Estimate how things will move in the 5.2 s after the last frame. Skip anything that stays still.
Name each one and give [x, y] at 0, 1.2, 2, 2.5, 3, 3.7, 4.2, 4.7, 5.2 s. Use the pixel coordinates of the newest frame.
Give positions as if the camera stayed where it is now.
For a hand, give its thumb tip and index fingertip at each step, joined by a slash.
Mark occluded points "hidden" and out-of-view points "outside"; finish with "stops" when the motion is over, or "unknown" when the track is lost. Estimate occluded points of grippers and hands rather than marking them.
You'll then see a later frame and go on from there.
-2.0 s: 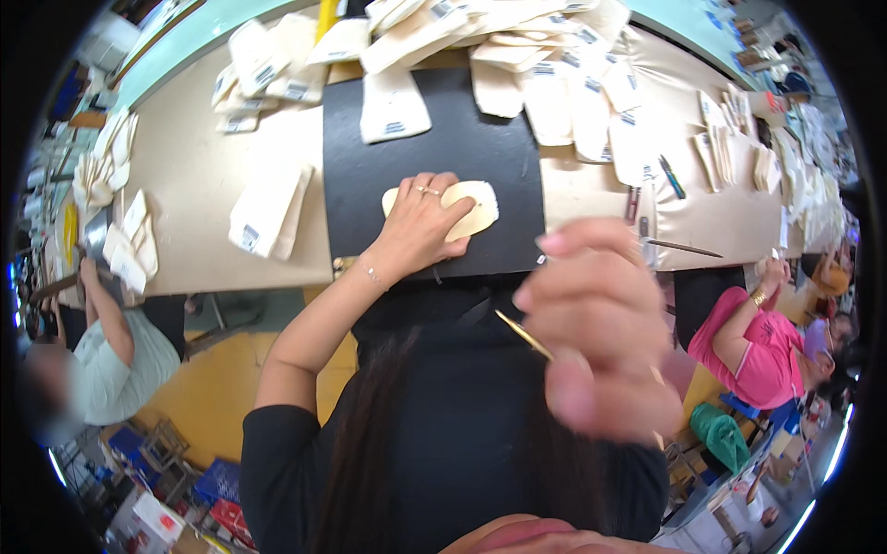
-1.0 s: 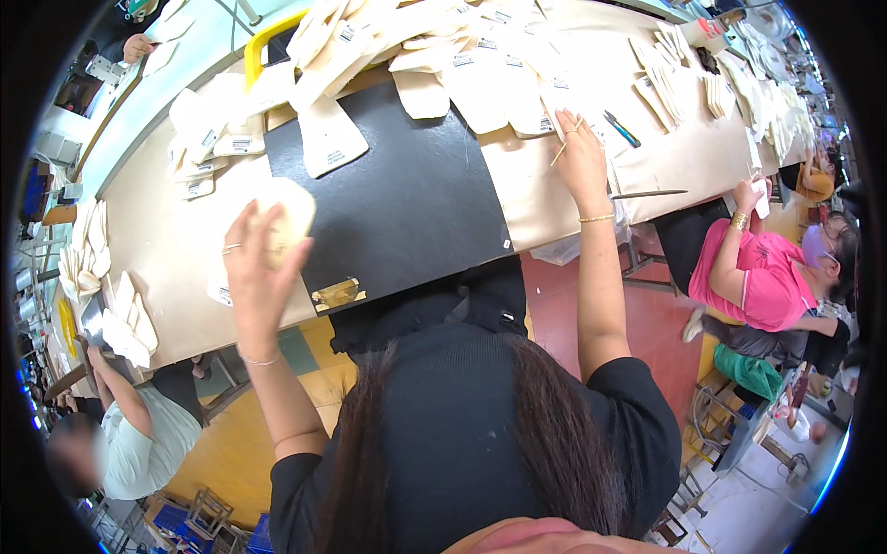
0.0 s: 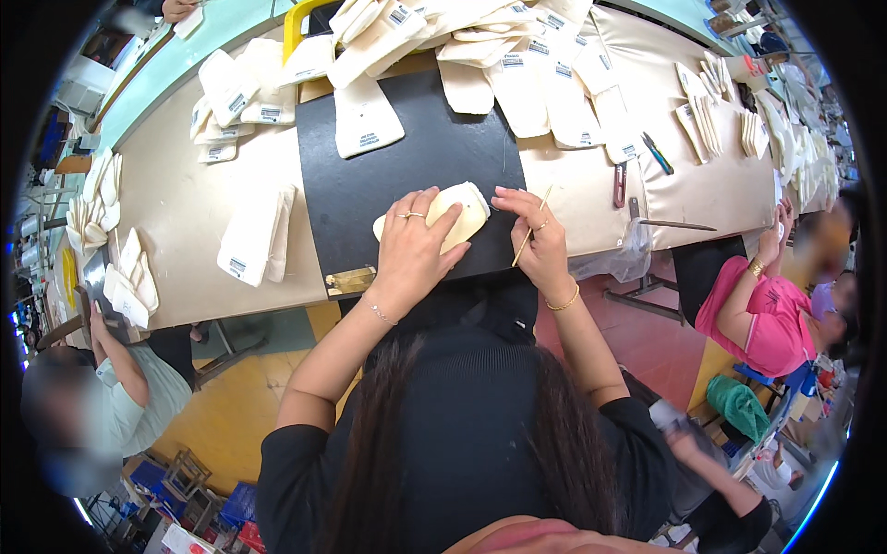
yellow marking template: [432, 220] [426, 216] [269, 217] [407, 224] [421, 221] [424, 218] [426, 219] [374, 216] [236, 221]
thin gold marking pen: [532, 227] [486, 202] [602, 161] [515, 212] [516, 222] [498, 202] [491, 203] [558, 151] [605, 164]
cream shoe tongue with label: [441, 216] [434, 210] [242, 224] [249, 237] [249, 237] [249, 237] [249, 237] [249, 237] hidden
cream shoe tongue with label: hidden hidden [584, 101] [436, 216] [431, 216] [429, 214] [431, 214] [380, 211] [251, 234]
left hand: [458, 244]/[458, 207] [458, 241]/[459, 206] [300, 217]/[268, 194] [435, 249]/[430, 209] [446, 248]/[453, 211] [447, 246]/[455, 211] [449, 249]/[453, 215] [390, 242]/[382, 201] [266, 230]/[240, 201]
right hand: [519, 219]/[500, 201] [460, 202]/[479, 204] [586, 144]/[591, 118] [505, 206]/[482, 194] [509, 219]/[493, 201] [472, 200]/[475, 203] [461, 206]/[469, 206] [540, 142]/[548, 134] [568, 133]/[587, 140]

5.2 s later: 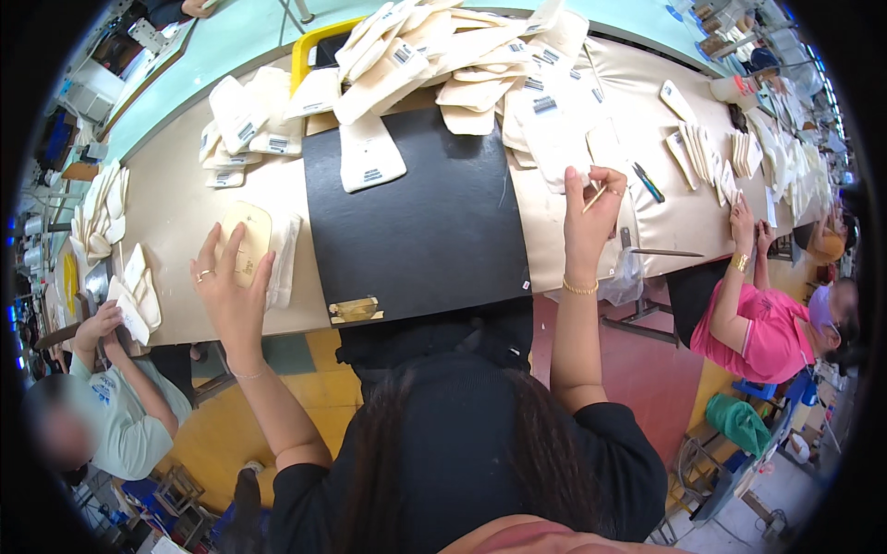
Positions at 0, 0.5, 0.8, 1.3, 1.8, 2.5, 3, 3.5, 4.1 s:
yellow marking template: [244, 247] [410, 257] [421, 256] [423, 254] [423, 252] [413, 246] [414, 245] [331, 232] [421, 266]
thin gold marking pen: [596, 197] [523, 247] [509, 260] [523, 256] [489, 241] hidden hidden [534, 235] [489, 249]
cream shoe tongue with label: [563, 152] [436, 252] [434, 252] [431, 251] [431, 247] [418, 243] [383, 233] [343, 222] [312, 259]
left hand: [273, 258]/[249, 228] [434, 285]/[437, 248] [442, 283]/[446, 248] [443, 281]/[452, 246] [444, 280]/[452, 247] [432, 278]/[439, 248] [432, 277]/[441, 244] [359, 254]/[347, 216] [412, 262]/[387, 214]
right hand: [561, 168]/[579, 174] [496, 228]/[500, 218] [494, 240]/[490, 233] [503, 226]/[489, 221] [463, 233]/[473, 244] [442, 243]/[458, 246] [441, 243]/[454, 244] [508, 216]/[501, 234] [460, 238]/[465, 206]

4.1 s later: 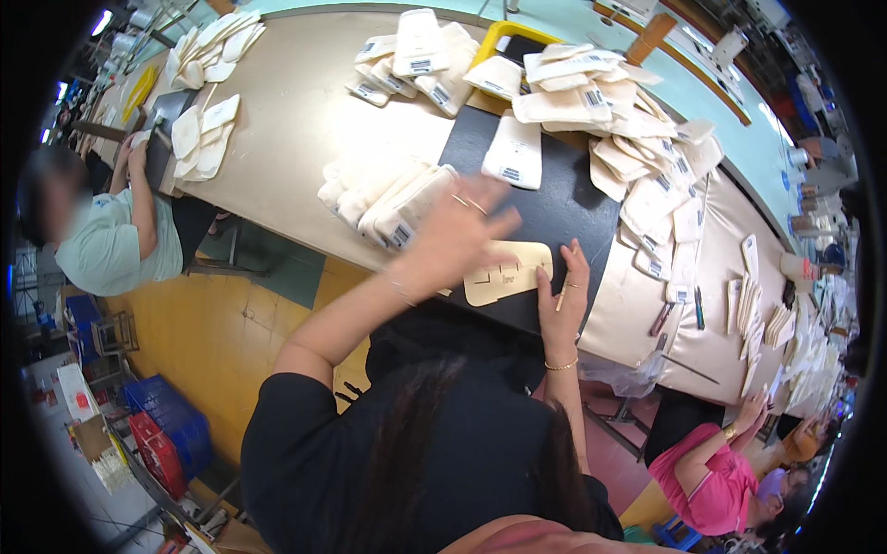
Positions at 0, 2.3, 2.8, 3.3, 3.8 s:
thin gold marking pen: [563, 291] hidden [643, 336] [757, 488] [771, 443]
stack of cream shoe tongues: [385, 202] [372, 216] [458, 157] [744, 260] [739, 260]
left hand: [499, 265]/[505, 213] [375, 243]/[376, 180] [472, 182]/[481, 85] [748, 274]/[756, 220] [751, 242]/[741, 196]
right hand: [544, 268]/[564, 245] [398, 230]/[409, 221] [635, 320]/[626, 310] [743, 524]/[741, 513] [762, 492]/[763, 477]

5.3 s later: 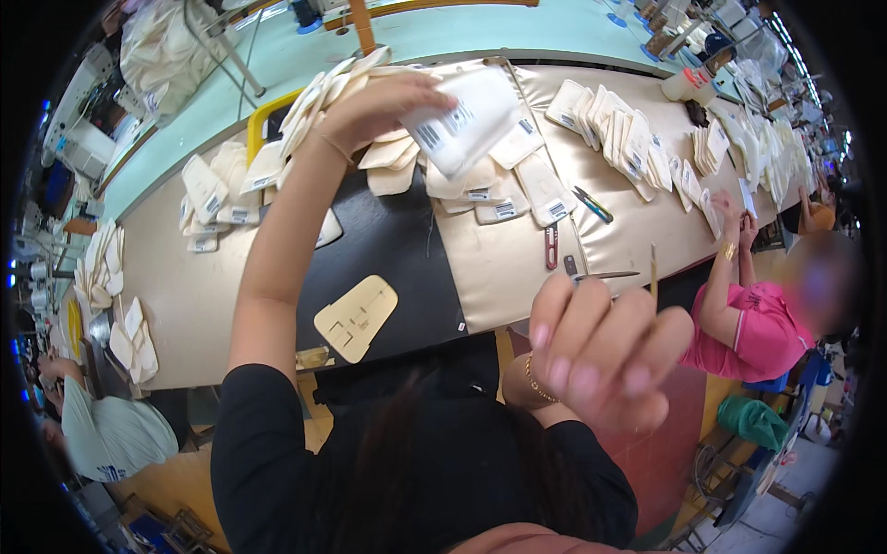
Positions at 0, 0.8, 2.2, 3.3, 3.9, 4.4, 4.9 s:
yellow marking template: [355, 319] [355, 319] [359, 294] [368, 316] stops
thin gold marking pen: [653, 284] [538, 360] [429, 329] [446, 315] [447, 314] [452, 299] [438, 289]
small bunch of cream shoe tongues: [464, 119] [459, 181] [454, 205] stops
left hand: [456, 104]/[455, 105] [460, 232]/[462, 200] [376, 331]/[366, 287] [389, 335]/[382, 300] stops
right hand: [661, 436]/[630, 388] [503, 335]/[507, 334] [404, 324]/[401, 316] [428, 298]/[421, 288] [429, 300]/[423, 290] [433, 284]/[432, 273] [413, 284]/[415, 289]

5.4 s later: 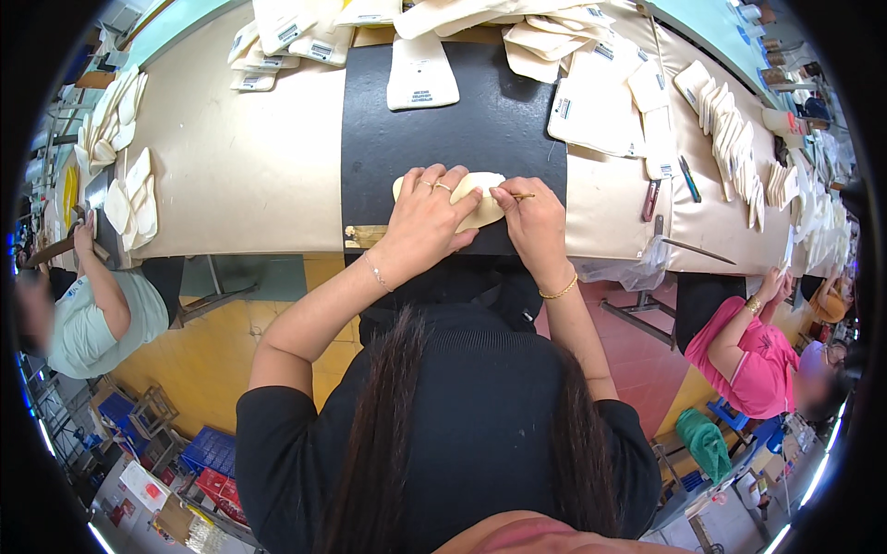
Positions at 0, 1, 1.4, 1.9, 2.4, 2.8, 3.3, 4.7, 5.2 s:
yellow marking template: [450, 199] [379, 152] [341, 157] [436, 206] [445, 205] [446, 205] [453, 204] [468, 199] [475, 205]
thin gold marking pen: [516, 195] [622, 140] [625, 151] [543, 182] [555, 206] [558, 225] [557, 228] [529, 205] [572, 211]
cream shoe tongue with label: [456, 197] [385, 147] [345, 150] [304, 156] stops
cream shoe tongue with label: hidden [590, 123] [581, 124] [470, 202] [465, 207] [462, 203] [460, 202] [476, 198] [480, 203]
left hand: [465, 231]/[477, 194] [388, 177]/[378, 138] [365, 184]/[348, 150] [458, 234]/[462, 197] [469, 234]/[473, 196] [463, 238]/[477, 200] [462, 236]/[482, 203] [485, 240]/[494, 206] [495, 238]/[503, 205]
right hand: [492, 190]/[501, 193] [602, 133]/[631, 112] [613, 135]/[622, 118] [520, 175]/[521, 159] [539, 193]/[533, 174] [544, 194]/[541, 168] [539, 196]/[534, 173] [507, 202]/[516, 203] [548, 194]/[550, 208]

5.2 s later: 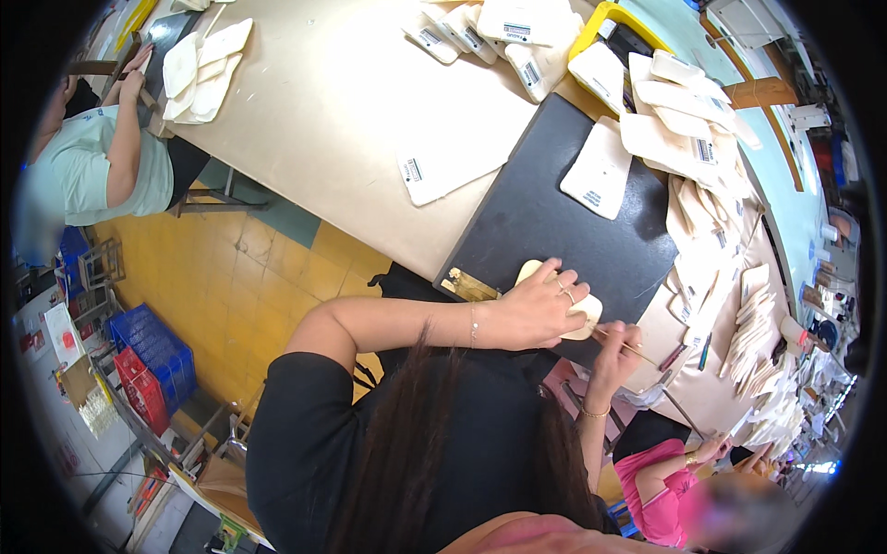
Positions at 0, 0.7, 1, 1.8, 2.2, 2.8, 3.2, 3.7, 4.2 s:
yellow marking template: [560, 299] [412, 173] [448, 187] [470, 228] [475, 226] [490, 225] [495, 234] [523, 245] [534, 245]
thin gold marking pen: [625, 346] [621, 359] [619, 369] [612, 372] [551, 321] [717, 370] [723, 347] [728, 318] [732, 289]
cream shoe tongue with label: [446, 166] [461, 163] [526, 190] [551, 284] [529, 287] [733, 330] [719, 372] stops
cream shoe tongue with label: [563, 298] [548, 303] [548, 303] [548, 303] [521, 313] [718, 337] [712, 378] stops
left hand: [560, 335]/[582, 315] [431, 187]/[406, 125] [469, 222]/[446, 133] [493, 253]/[502, 156] [491, 243]/[499, 151] [506, 241]/[515, 152] [509, 246]/[521, 159] [522, 256]/[573, 198] [526, 260]/[569, 218]
right hand: [617, 323]/[610, 332] [620, 331]/[605, 321] [622, 338]/[605, 323] [613, 338]/[611, 325] [543, 304]/[575, 272] [728, 347]/[749, 349] [747, 364]/[755, 357] [695, 257]/[710, 243] [732, 287]/[741, 277]

